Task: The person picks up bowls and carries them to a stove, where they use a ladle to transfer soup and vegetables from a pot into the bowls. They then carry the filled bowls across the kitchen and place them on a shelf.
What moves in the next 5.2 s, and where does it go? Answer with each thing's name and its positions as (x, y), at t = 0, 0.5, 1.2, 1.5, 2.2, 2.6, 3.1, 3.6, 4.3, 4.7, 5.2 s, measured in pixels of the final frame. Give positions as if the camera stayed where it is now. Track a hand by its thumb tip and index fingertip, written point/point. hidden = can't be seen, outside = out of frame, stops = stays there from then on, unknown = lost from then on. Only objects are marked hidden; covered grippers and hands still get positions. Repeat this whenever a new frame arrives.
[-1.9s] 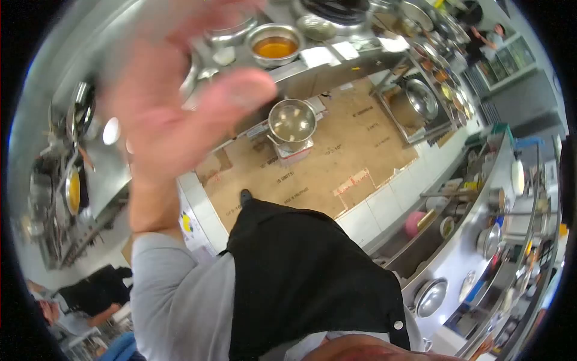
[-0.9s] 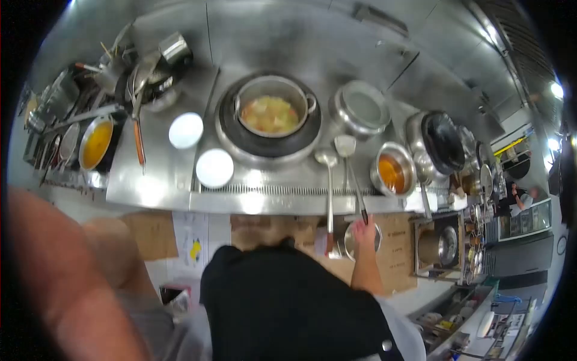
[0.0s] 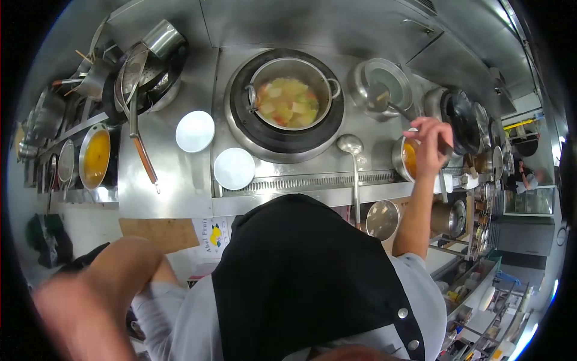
metal spatula with dark handle: (403, 114) (303, 116) (314, 66) (318, 75) (323, 90) (325, 94) (329, 96) (333, 101) (350, 100) (344, 111) (358, 103)
white bowl: (234, 169) (234, 169) (234, 169) (234, 169) (234, 169) (234, 169) (235, 170) (236, 172) (273, 117) (279, 105) (288, 108)
right hand: (432, 128)/(427, 131) (283, 111)/(297, 108) (326, 36)/(325, 45) (347, 39)/(343, 50) (364, 65)/(355, 72) (372, 73)/(361, 80) (385, 77)/(373, 84) (393, 86)/(380, 91) (431, 102)/(416, 106) (422, 107)/(403, 114) (437, 113)/(416, 115)

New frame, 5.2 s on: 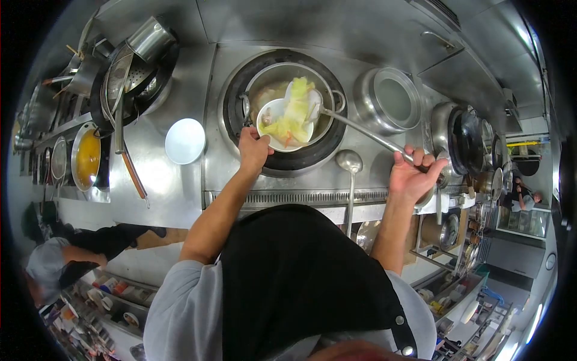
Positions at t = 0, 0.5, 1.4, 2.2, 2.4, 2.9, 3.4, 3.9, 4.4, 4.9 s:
metal spatula with dark handle: (362, 130) (360, 119) (305, 83) (296, 79) (288, 80) (297, 58) (309, 78) (310, 81) (319, 85) (327, 90)
white bowl: (285, 125) (269, 138) (247, 158) (249, 162) (249, 162) (249, 161) (249, 159) (250, 160) stops
left hand: (266, 137)/(259, 131) (249, 151)/(244, 144) (228, 176)/(222, 168) (229, 180)/(224, 171) (231, 179)/(226, 170) (230, 178)/(225, 170) (230, 175)/(225, 168) (231, 176)/(226, 168) stops
right hand: (448, 165)/(426, 164) (435, 150)/(416, 152) (317, 74)/(316, 80) (293, 84)/(303, 88) (286, 87)/(296, 89) (313, 17)/(311, 32) (344, 41)/(336, 52) (348, 47)/(338, 58) (367, 54)/(357, 64) (380, 63)/(368, 72)

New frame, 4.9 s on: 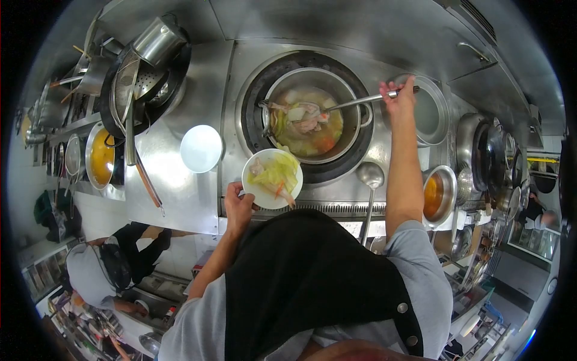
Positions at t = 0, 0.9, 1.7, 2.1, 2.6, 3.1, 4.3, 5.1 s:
metal spatula with dark handle: (354, 102) (371, 123) (358, 101) (346, 105) (359, 120) (373, 140) (333, 131) (191, 162)
white bowl: (272, 179) (281, 174) (276, 185) (270, 188) (248, 197) (251, 192) stops
left hand: (251, 194)/(246, 186) (260, 189)/(256, 180) (256, 202)/(251, 193) (251, 206)/(246, 197) (235, 214)/(230, 207) (234, 205)/(233, 198) (258, 186)/(255, 186) (211, 212)/(209, 212)
right hand: (413, 77)/(400, 85) (437, 111)/(420, 117) (412, 76)/(397, 84) (409, 91)/(394, 97) (426, 122)/(410, 123) (450, 164)/(432, 162) (436, 169)/(415, 164) (233, 142)/(229, 149)

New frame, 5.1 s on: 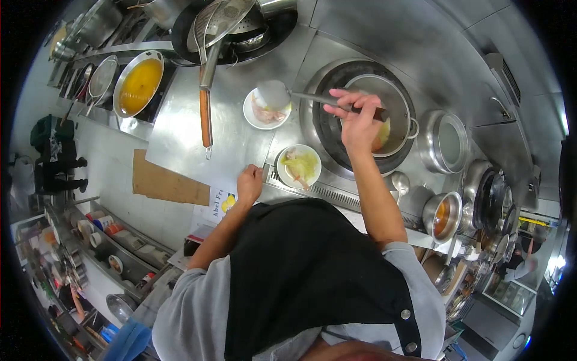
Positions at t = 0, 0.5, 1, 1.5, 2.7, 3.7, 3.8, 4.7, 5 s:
metal spatula with dark handle: (317, 98) (440, 129) (427, 120) (418, 115) (409, 130) (420, 138) (424, 140) (366, 97) (329, 99)
left hand: (261, 171)/(257, 171) (281, 173)/(276, 165) (280, 173)/(280, 167) (276, 172)/(275, 165) (280, 173)/(279, 165) (273, 161)/(269, 156) (268, 154)/(263, 151) (249, 171)/(245, 166) (236, 180)/(233, 176)
right hand: (378, 96)/(358, 103) (496, 177)/(478, 165) (457, 129)/(448, 138) (451, 106)/(440, 117) (458, 116)/(446, 121) (476, 146)/(465, 147) (482, 153)/(469, 152) (454, 122)/(437, 119) (413, 92)/(394, 97)

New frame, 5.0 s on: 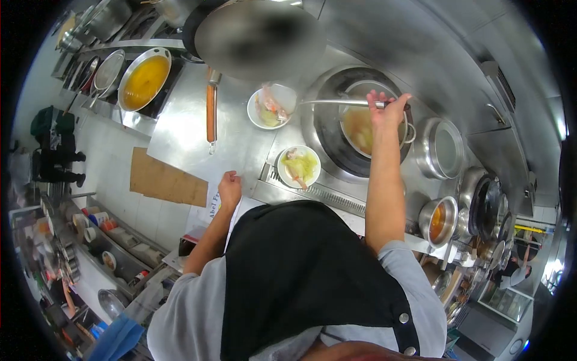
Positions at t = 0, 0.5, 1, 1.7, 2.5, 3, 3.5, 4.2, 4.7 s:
metal spatula with dark handle: (331, 101) (321, 83) (470, 176) (439, 217) (421, 202) stops
steel ladle with wooden handle: (389, 215) (389, 215) (389, 215) (389, 215) (392, 214) (406, 193) (391, 163) (391, 159) (393, 174)
white bowl: (298, 167) (298, 167) (298, 167) (298, 167) (298, 167) (298, 167) (299, 166) (309, 158) (331, 144)
left hand: (237, 177)/(234, 173) (249, 160)/(245, 155) (273, 172)/(275, 165) (261, 127)/(261, 129) (261, 124)/(258, 122) (277, 152)/(270, 144) (281, 168)/(281, 161) (290, 165)/(288, 159) (313, 147)/(311, 141)
right hand: (410, 95)/(392, 100) (383, 70)/(362, 80) (505, 253)/(495, 233) (441, 264)/(437, 252) (375, 237)/(377, 241) (399, 209)/(398, 199) (395, 174)/(391, 169) (403, 172)/(401, 175) (416, 207)/(402, 197)

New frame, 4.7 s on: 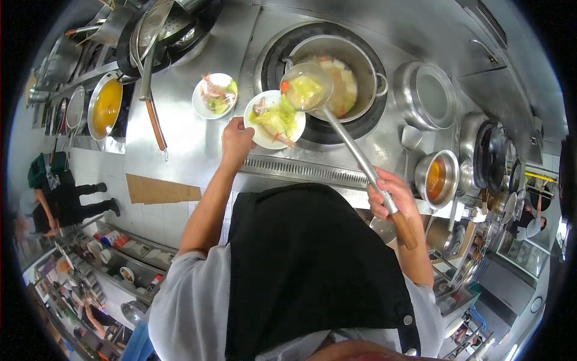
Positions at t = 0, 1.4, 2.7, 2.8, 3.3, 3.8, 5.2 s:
steel ladle with wooden handle: (347, 143) (365, 134) (262, 100) (293, 95) (375, 118) (373, 118) (247, 115)
white bowl: (274, 120) (263, 141) (262, 149) stops
left hand: (251, 129)/(251, 123) (241, 154)/(241, 145) (241, 156)/(237, 147) (249, 154)/(245, 145) (269, 144)/(268, 134) (281, 137)/(271, 134) (198, 106)/(198, 105)
right hand: (380, 181)/(363, 169) (381, 155)/(366, 145) (283, 139)/(285, 112) (307, 143)/(313, 114) (380, 139)/(381, 127) (386, 131)/(385, 133) (264, 141)/(266, 118)

